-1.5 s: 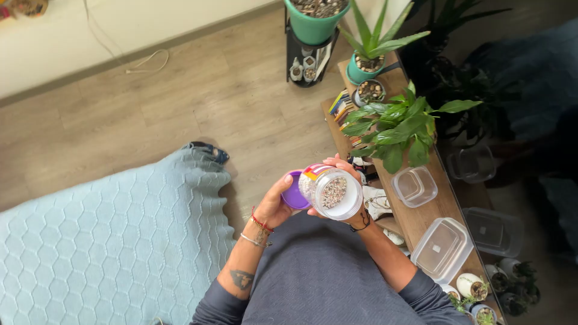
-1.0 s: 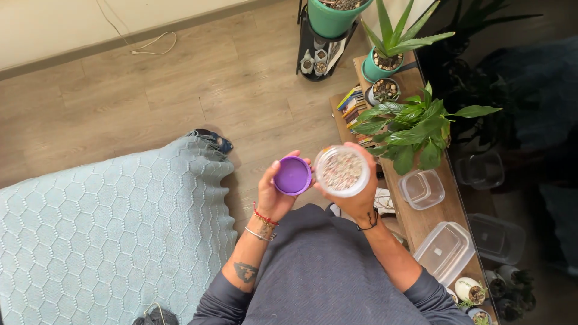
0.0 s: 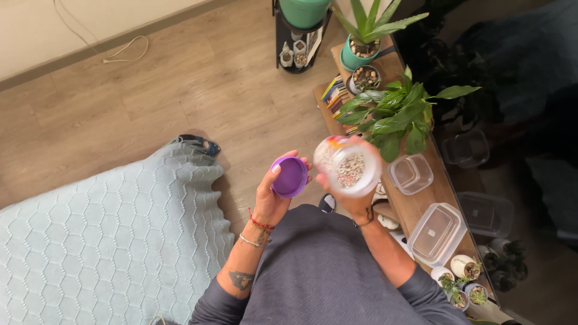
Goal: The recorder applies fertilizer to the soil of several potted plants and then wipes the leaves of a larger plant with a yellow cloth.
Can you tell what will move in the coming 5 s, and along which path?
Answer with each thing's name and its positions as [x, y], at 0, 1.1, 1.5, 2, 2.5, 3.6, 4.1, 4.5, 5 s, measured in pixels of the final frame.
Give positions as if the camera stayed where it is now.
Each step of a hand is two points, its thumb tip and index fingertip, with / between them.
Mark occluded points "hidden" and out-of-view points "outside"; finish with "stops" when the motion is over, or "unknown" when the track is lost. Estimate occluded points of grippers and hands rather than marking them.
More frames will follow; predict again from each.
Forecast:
clear fertilizer jar with pink label: [345, 165] [303, 183] [299, 188] [303, 189] [305, 193] [306, 188] [308, 195] [290, 172] [248, 152]
purple jar lid: [288, 177] [288, 203] [290, 208] [291, 210] [292, 213] [294, 211] [287, 207] [279, 195] [235, 175]
left hand: [279, 166]/[297, 151] [276, 175]/[305, 157] [275, 181]/[304, 165] [277, 182]/[308, 166] [282, 186]/[311, 168] [279, 181]/[309, 167] [278, 183]/[314, 165] [258, 164]/[292, 150] [212, 143]/[252, 129]
right hand: [319, 176]/[363, 142] [311, 221]/[301, 189] [307, 208]/[288, 192] [313, 210]/[298, 193] [312, 213]/[306, 207] [312, 206]/[304, 199] [315, 235]/[300, 205] [304, 189]/[286, 180] [245, 162]/[234, 136]

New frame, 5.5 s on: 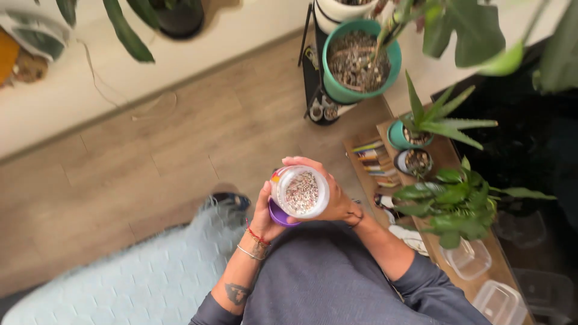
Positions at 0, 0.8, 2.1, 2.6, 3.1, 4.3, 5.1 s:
clear fertilizer jar with pink label: [299, 190] [320, 106] hidden hidden hidden outside [362, 7]
purple jar lid: [282, 215] [241, 89] [223, 61] [221, 61] [221, 60] [230, 63] [252, 71]
left hand: [262, 180]/[293, 171] [251, 69]/[263, 81] [238, 41]/[248, 56] [235, 42]/[246, 57] [235, 41]/[246, 56] [233, 43]/[248, 52] [254, 48]/[267, 57]
right hand: [289, 221]/[293, 157] [321, 93]/[338, 90] [322, 95]/[345, 96] [321, 92]/[346, 94] [343, 46]/[369, 49] outside outside/[379, 7]

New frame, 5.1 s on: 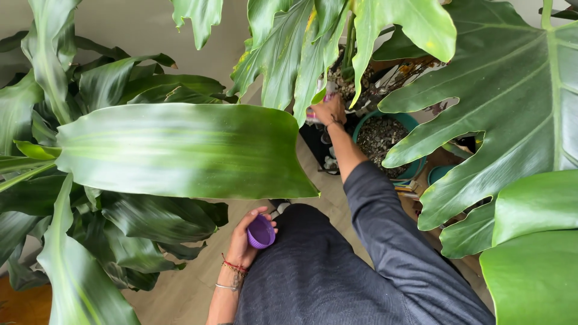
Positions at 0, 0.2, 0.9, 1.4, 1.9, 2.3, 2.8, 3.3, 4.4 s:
clear fertilizer jar with pink label: [318, 106] [327, 110] [323, 111] [310, 142] [264, 213] outside outside [91, 252] [134, 185]
purple jar lid: [260, 231] [262, 231] [260, 232] [263, 232] [237, 277] outside outside outside outside
left hand: [254, 211]/[266, 208] [255, 211]/[268, 207] [253, 212]/[266, 209] [258, 215]/[269, 209] [229, 268]/[235, 249] outside/[232, 324] outside outside outside/[1, 242]
right hand: [313, 102]/[332, 97] [313, 113]/[337, 113] [311, 112]/[337, 106] [296, 148]/[323, 129] [259, 234]/[262, 195] outside outside [86, 271]/[91, 240] [130, 201]/[134, 173]

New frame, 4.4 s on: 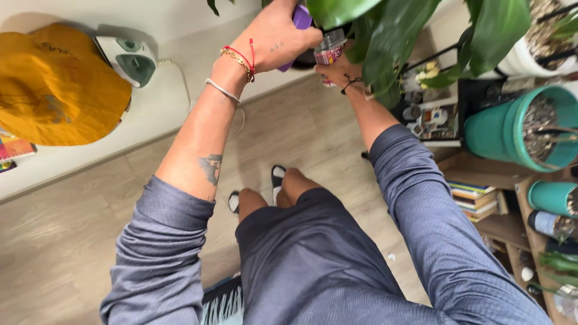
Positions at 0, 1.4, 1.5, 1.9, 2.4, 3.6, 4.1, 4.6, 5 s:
clear fertilizer jar with pink label: [331, 54] [344, 60] [345, 60] [334, 83] [320, 88] outside [536, 299] [535, 256] [526, 250]
purple jar lid: [299, 25] [297, 44] [296, 45] [295, 55] [292, 87] [410, 295] [442, 282] [452, 260] [449, 271]
left hand: [314, 38]/[315, 16] [316, 41]/[300, 50] [317, 41]/[300, 51] [321, 50]/[321, 39] [315, 79]/[303, 78] [421, 282]/[423, 285] [452, 270]/[451, 272] [455, 247]/[456, 248] [451, 259]/[453, 253]
right hand: [315, 69]/[337, 41] [332, 65]/[346, 48] [333, 60]/[343, 44] [325, 82]/[348, 65] [304, 91]/[321, 63] outside [517, 297]/[550, 303] [516, 260]/[549, 256] [511, 252]/[538, 244]

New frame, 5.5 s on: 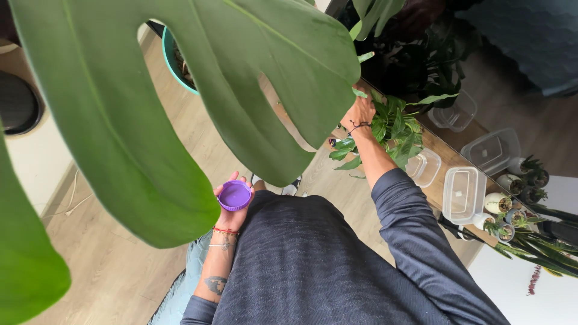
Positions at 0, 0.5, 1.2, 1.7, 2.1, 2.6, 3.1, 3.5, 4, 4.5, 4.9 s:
clear fertilizer jar with pink label: hidden hidden hidden hidden hidden [309, 141] [299, 117] [297, 116] [299, 117] [309, 135] [359, 188]
purple jar lid: [234, 195] [235, 193] [243, 189] [245, 181] [246, 183] [255, 179] [237, 185] [233, 184] [234, 183] [248, 181] [299, 185]
left hand: [221, 186]/[236, 174] [221, 185]/[235, 173] [222, 181]/[235, 171] [222, 177]/[237, 167] [234, 170]/[248, 165] [258, 167]/[268, 164] [236, 172]/[246, 168] [231, 171]/[241, 166] [234, 170]/[243, 165] [247, 170]/[259, 167] [303, 173]/[312, 176]
right hand: [334, 103]/[349, 84] [346, 98]/[352, 92] [345, 98]/[353, 88] [342, 106]/[352, 94] [330, 129]/[353, 116] [293, 144]/[323, 136] [287, 111]/[312, 118] [285, 110]/[308, 120] [286, 111]/[311, 121] [293, 133]/[324, 135] [338, 189]/[376, 181]

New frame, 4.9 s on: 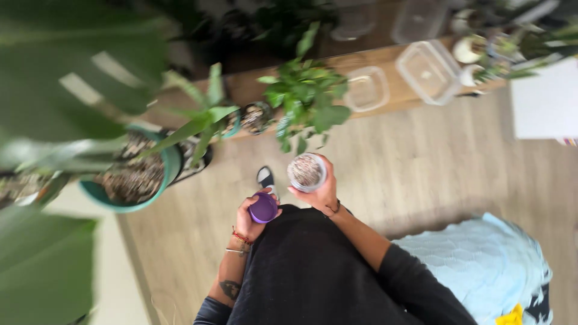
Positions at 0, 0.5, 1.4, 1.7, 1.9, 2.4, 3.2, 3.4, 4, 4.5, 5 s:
clear fertilizer jar with pink label: [307, 172] [490, 156] [557, 98] [571, 78] [577, 78] outside [574, 100] [570, 92] outside outside outside
purple jar lid: [263, 208] [379, 161] [543, 110] [561, 93] [574, 94] outside [577, 108] [575, 111] outside outside outside
left hand: [256, 196]/[270, 189] [376, 146]/[386, 148] [556, 83]/[545, 85] [573, 71]/[551, 62] outside/[554, 63] outside/[550, 70] [577, 105]/[541, 89] [572, 99]/[535, 83] outside/[559, 72] outside/[569, 63] outside/[542, 87]
right hand: [290, 188]/[315, 154] [462, 162]/[503, 149] outside outside outside outside [518, 21]/[511, 18] outside/[577, 9] outside outside [511, 3]/[509, 2]

